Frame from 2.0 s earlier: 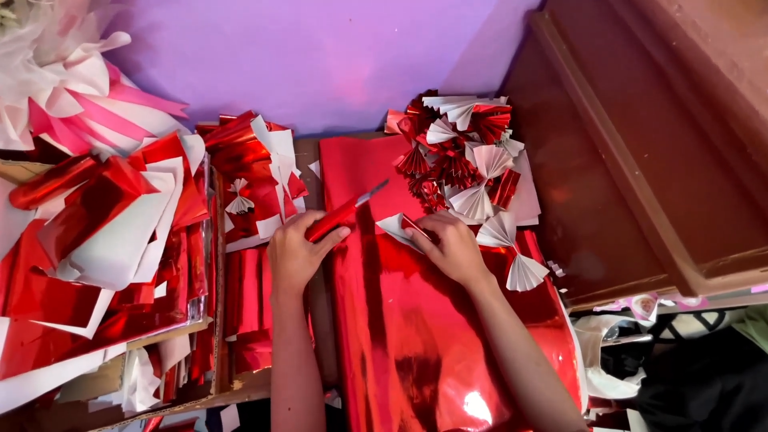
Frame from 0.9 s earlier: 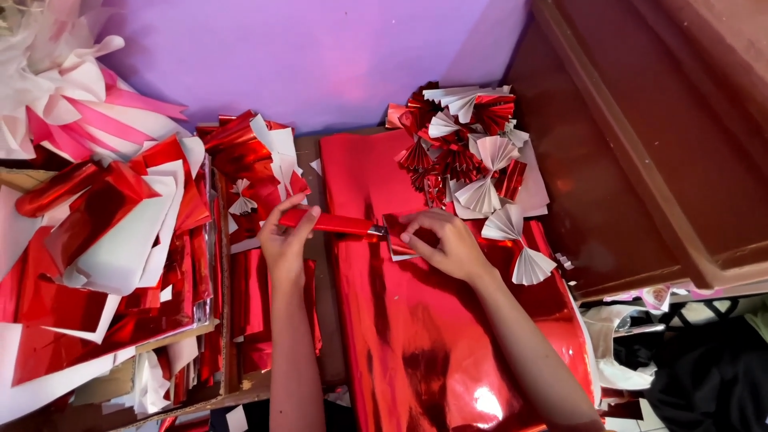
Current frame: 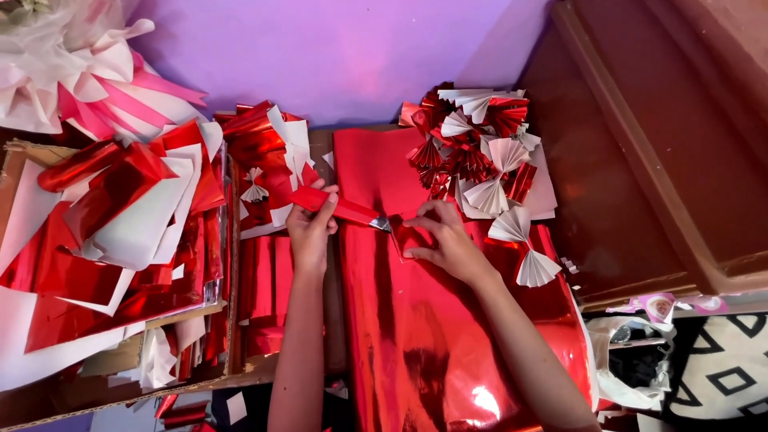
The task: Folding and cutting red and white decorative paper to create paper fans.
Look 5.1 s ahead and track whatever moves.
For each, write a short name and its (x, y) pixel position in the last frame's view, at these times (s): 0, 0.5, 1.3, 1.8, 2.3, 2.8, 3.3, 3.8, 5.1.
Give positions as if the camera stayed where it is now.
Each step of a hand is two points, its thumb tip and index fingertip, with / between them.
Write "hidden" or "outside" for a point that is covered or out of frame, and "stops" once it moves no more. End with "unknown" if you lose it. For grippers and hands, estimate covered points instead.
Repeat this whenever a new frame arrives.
red utility knife: (340, 208) (334, 218) (334, 220) (326, 219) (329, 217) (336, 217) stops
left hand: (334, 195)/(322, 185) (332, 195)/(317, 201) (327, 203)/(320, 207) (316, 199)/(308, 204) (322, 197)/(314, 204) (333, 199)/(325, 208) (338, 199)/(328, 211) (340, 197)/(328, 211) (329, 193)/(319, 206)

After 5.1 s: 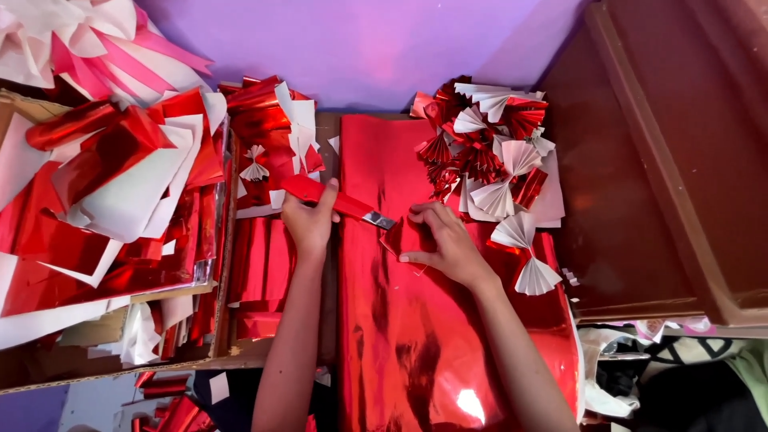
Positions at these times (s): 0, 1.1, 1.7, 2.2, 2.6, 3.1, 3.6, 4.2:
left hand: (335, 181)/(323, 194) (324, 184)/(302, 178) (331, 184)/(309, 179) (322, 178)/(301, 175) (336, 185)/(315, 179) (326, 180)/(303, 177) (334, 179)/(311, 173) (333, 178)/(313, 174)
right hand: (400, 262)/(410, 223) (403, 267)/(414, 210) (402, 267)/(405, 216) (401, 270)/(407, 216) (402, 275)/(408, 220) (403, 277)/(407, 223) (405, 282)/(409, 230) (411, 248)/(412, 232)

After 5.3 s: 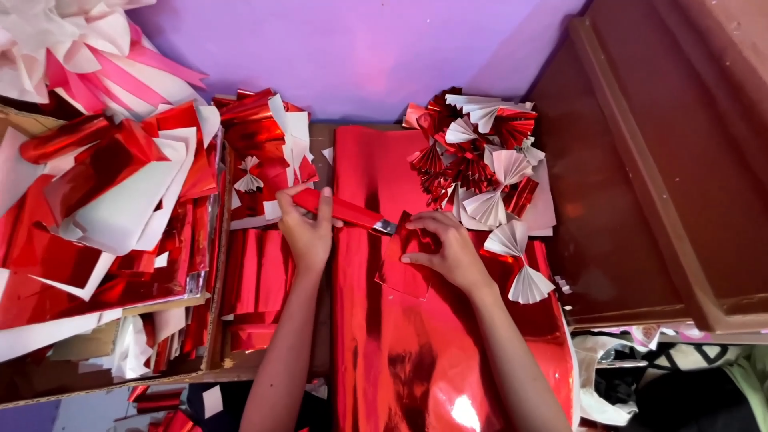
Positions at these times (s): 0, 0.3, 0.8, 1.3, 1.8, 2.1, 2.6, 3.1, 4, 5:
red utility knife: (343, 211) (339, 209) (342, 208) (346, 208) (344, 202) (327, 178) (375, 188) stops
small folded red foil paper: (406, 256) (405, 255) (407, 258) (408, 259) (407, 259) (406, 259) (406, 260) (408, 245) (452, 186) (286, 220)
left hand: (327, 191)/(309, 188) (319, 188)/(301, 185) (326, 186)/(307, 182) (333, 187)/(312, 185) (322, 186)/(301, 185) (302, 184)/(286, 186) (382, 229)/(379, 220) (385, 244)/(380, 239) (396, 189)/(378, 202) (279, 281)/(279, 239)
right hand: (402, 262)/(404, 227) (403, 261)/(404, 229) (403, 265)/(405, 231) (406, 266)/(408, 233) (405, 265)/(408, 232) (404, 267)/(408, 222) (401, 265)/(418, 217) (408, 235)/(421, 209) (456, 198)/(453, 196) (400, 243)/(389, 218)

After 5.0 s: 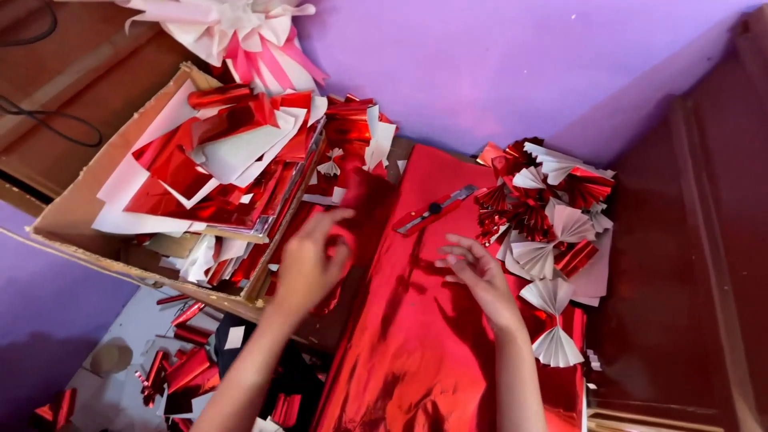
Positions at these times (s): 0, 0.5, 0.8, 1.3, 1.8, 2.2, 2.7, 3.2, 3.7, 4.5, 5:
small folded red foil paper: (364, 204) (335, 253) (335, 253) hidden hidden hidden hidden hidden hidden hidden hidden
red foil sheet with white back: hidden hidden hidden (358, 114) (378, 106) (446, 181) (459, 225) (468, 262) (469, 264) (452, 240) (478, 257)
left hand: (341, 251)/(354, 216) (306, 269)/(299, 257) (301, 255)/(304, 255) (368, 161)/(375, 112) (388, 130)/(373, 110) (421, 186)/(410, 157) (430, 208)/(434, 197) (440, 208)/(461, 202) (451, 219)/(451, 215) (429, 204)/(441, 204) (468, 244)/(468, 224)
right hand: (451, 258)/(449, 235) (450, 258)/(446, 239) (446, 260)/(446, 238) (453, 255)/(451, 236) (457, 250)/(455, 233) (482, 237)/(492, 213) (520, 230)/(516, 225) (505, 241)/(513, 230) (538, 243)/(536, 224) (470, 276)/(466, 253) (497, 245)/(507, 233)

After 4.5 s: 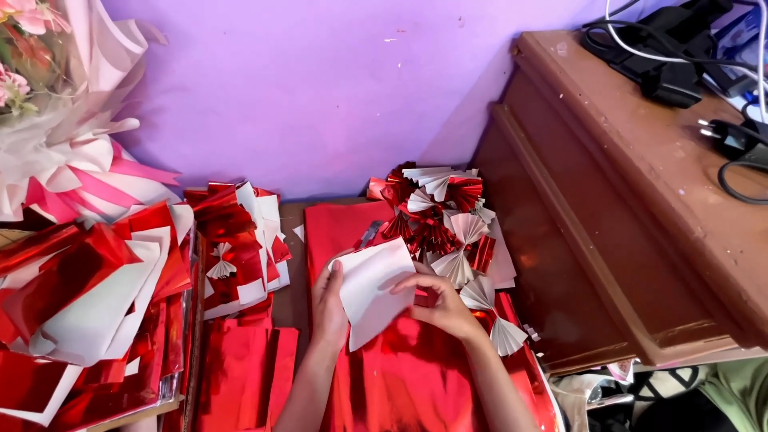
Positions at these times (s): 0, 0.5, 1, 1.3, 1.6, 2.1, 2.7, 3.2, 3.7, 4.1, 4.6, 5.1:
red foil sheet with white back: (376, 288) (406, 292) (414, 290) (416, 291) (404, 277) (403, 270) (411, 264) (411, 269) (395, 253) (404, 262) (418, 285) (403, 280)
left hand: (338, 264)/(349, 256) (391, 283)/(382, 263) (397, 279)/(395, 268) (398, 281)/(396, 270) (383, 273)/(379, 261) (382, 273)/(376, 263) (389, 280)/(391, 272) (396, 285)/(395, 279) (380, 271)/(376, 269) (403, 283)/(395, 271) (399, 281)/(372, 242) (393, 277)/(377, 259)
right hand: (407, 311)/(393, 293) (416, 271)/(418, 256) (417, 268)/(423, 244) (419, 268)/(426, 247) (409, 285)/(414, 255) (420, 275)/(424, 263) (425, 274)/(429, 250) (411, 301)/(413, 254) (414, 286)/(440, 228) (423, 278)/(432, 253) (433, 281)/(428, 262) (425, 271)/(427, 256)

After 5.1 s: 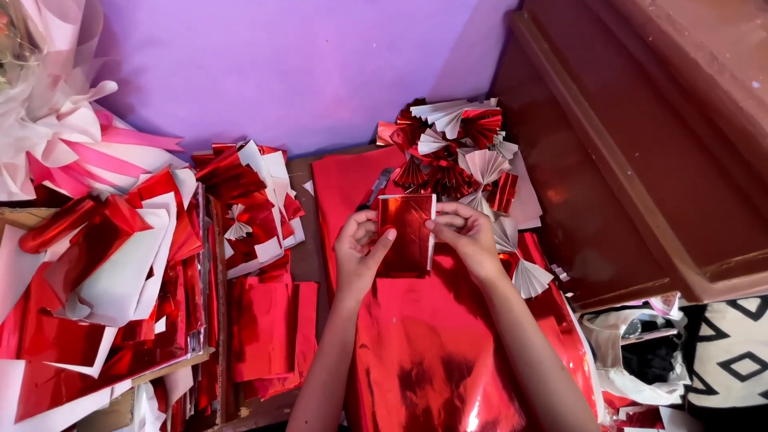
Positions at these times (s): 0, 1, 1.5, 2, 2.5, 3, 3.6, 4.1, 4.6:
red utility knife: (374, 193) (365, 206) (333, 214) (339, 263) (314, 281) (277, 288) (310, 301) (302, 303) (292, 302)
red foil sheet with white back: (406, 235) (411, 258) (402, 250) (394, 263) (389, 264) (397, 257) (391, 260) (393, 258) (397, 260)
left hand: (395, 233)/(379, 215) (364, 236)/(354, 212) (347, 226)/(329, 216) (379, 253)/(364, 241) (366, 259)/(355, 251) (329, 245)/(320, 239) (367, 265)/(359, 259) (354, 264)/(350, 262) (338, 266)/(334, 251)
right hand: (429, 224)/(433, 208) (431, 240)/(414, 248) (423, 245)/(408, 248) (416, 247)/(402, 245) (408, 251)/(410, 234) (411, 250)/(405, 234) (411, 246)/(403, 234) (412, 247)/(406, 234) (411, 253)/(393, 259)

